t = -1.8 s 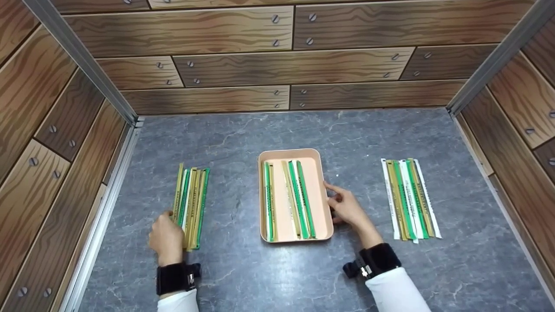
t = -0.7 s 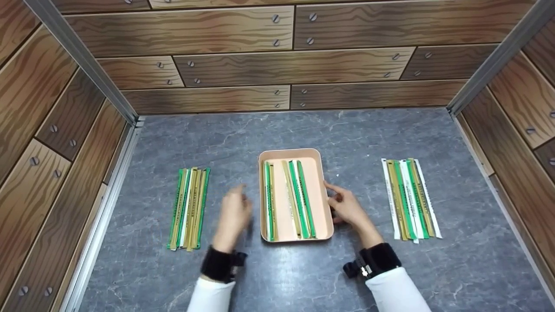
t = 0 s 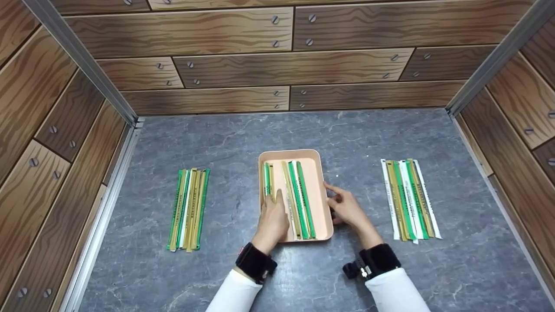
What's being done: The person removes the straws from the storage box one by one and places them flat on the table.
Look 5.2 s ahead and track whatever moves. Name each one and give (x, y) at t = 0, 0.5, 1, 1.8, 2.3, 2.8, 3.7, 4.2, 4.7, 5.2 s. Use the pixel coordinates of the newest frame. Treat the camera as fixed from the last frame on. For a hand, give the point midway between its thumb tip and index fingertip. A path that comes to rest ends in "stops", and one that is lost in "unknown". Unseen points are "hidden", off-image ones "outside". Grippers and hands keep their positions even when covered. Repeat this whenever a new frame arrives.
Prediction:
gold wrapped straw: (265, 193) (270, 194) (273, 199) (276, 189) (252, 191) (212, 196) (177, 207) (173, 210) stops
green wrapped straw: (268, 192) (278, 193) (280, 198) stops
left hand: (289, 205) (290, 207) (288, 209) (283, 203) (259, 207) (217, 211) (190, 217) (205, 215) (254, 206) (269, 194)

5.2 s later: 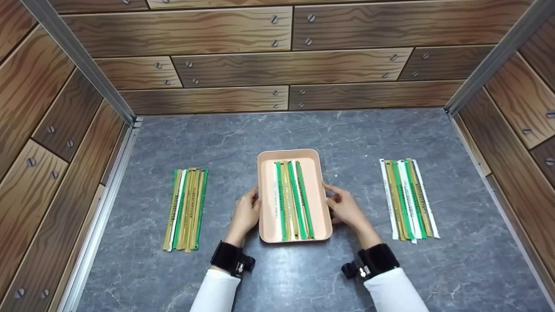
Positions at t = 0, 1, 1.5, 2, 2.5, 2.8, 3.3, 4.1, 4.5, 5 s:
green wrapped straw: (304, 199) (304, 198) (304, 198) (303, 198) (303, 199) (305, 197) (338, 187) (399, 195) stops
right hand: (330, 194) (310, 206) (309, 209) (313, 209) (311, 207) (313, 201) (347, 192) (401, 202) (383, 194) (315, 201)

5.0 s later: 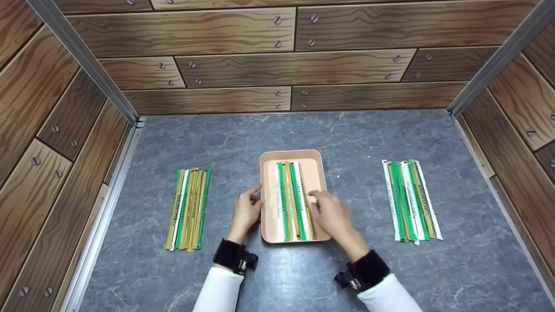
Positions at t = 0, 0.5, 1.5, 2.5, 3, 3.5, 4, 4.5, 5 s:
gold wrapped straw: (307, 201) (306, 197) (311, 195) (374, 189) (414, 196) stops
right hand: (318, 201) (314, 210) (318, 207) (380, 200) (414, 214) (404, 204) (337, 192) (309, 203) (308, 205)

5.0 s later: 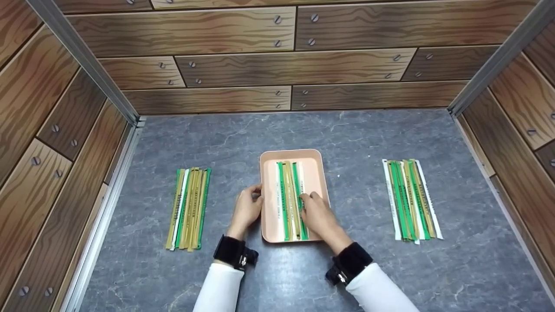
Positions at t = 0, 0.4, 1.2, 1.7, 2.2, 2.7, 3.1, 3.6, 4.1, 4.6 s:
white wrapped straw: (303, 196) (307, 194) (306, 194) (320, 182) (363, 187) (397, 193) (414, 195) stops
right hand: (309, 205) (311, 207) (310, 206) (327, 191) (372, 194) (404, 198) (421, 199) (413, 198) (343, 194) (305, 209)

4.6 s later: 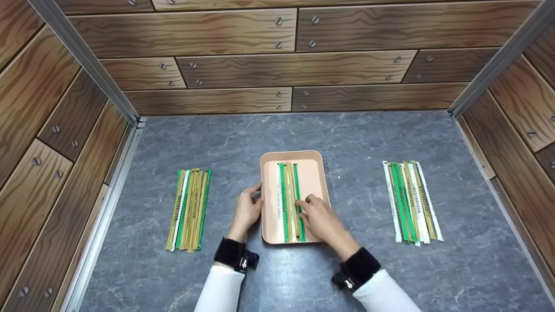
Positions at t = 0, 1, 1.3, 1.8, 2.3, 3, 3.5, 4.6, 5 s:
green wrapped straw: (298, 202) (305, 200) (304, 198) (326, 182) (384, 177) (411, 197) stops
right hand: (305, 210) (310, 211) (312, 207) (335, 190) (392, 186) (418, 199) (373, 191) (306, 215) (308, 214)

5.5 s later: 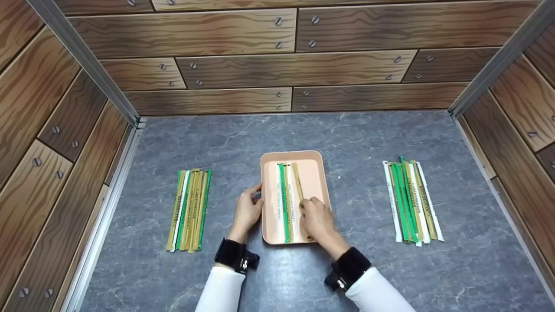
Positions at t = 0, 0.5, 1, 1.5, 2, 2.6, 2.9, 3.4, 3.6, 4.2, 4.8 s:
gold wrapped straw: (301, 199) (303, 200) (320, 199) (386, 196) (420, 198) (422, 196) (423, 203) stops
white wrapped straw: (292, 202) (292, 202) (292, 202) (292, 202) (292, 202) (292, 202) (292, 202) (292, 202) (292, 203) (303, 201) (305, 201)
right hand: (310, 212) (312, 209) (333, 200) (391, 203) (424, 214) (422, 208) (372, 197) (303, 214) (298, 215) (311, 215) (314, 208)

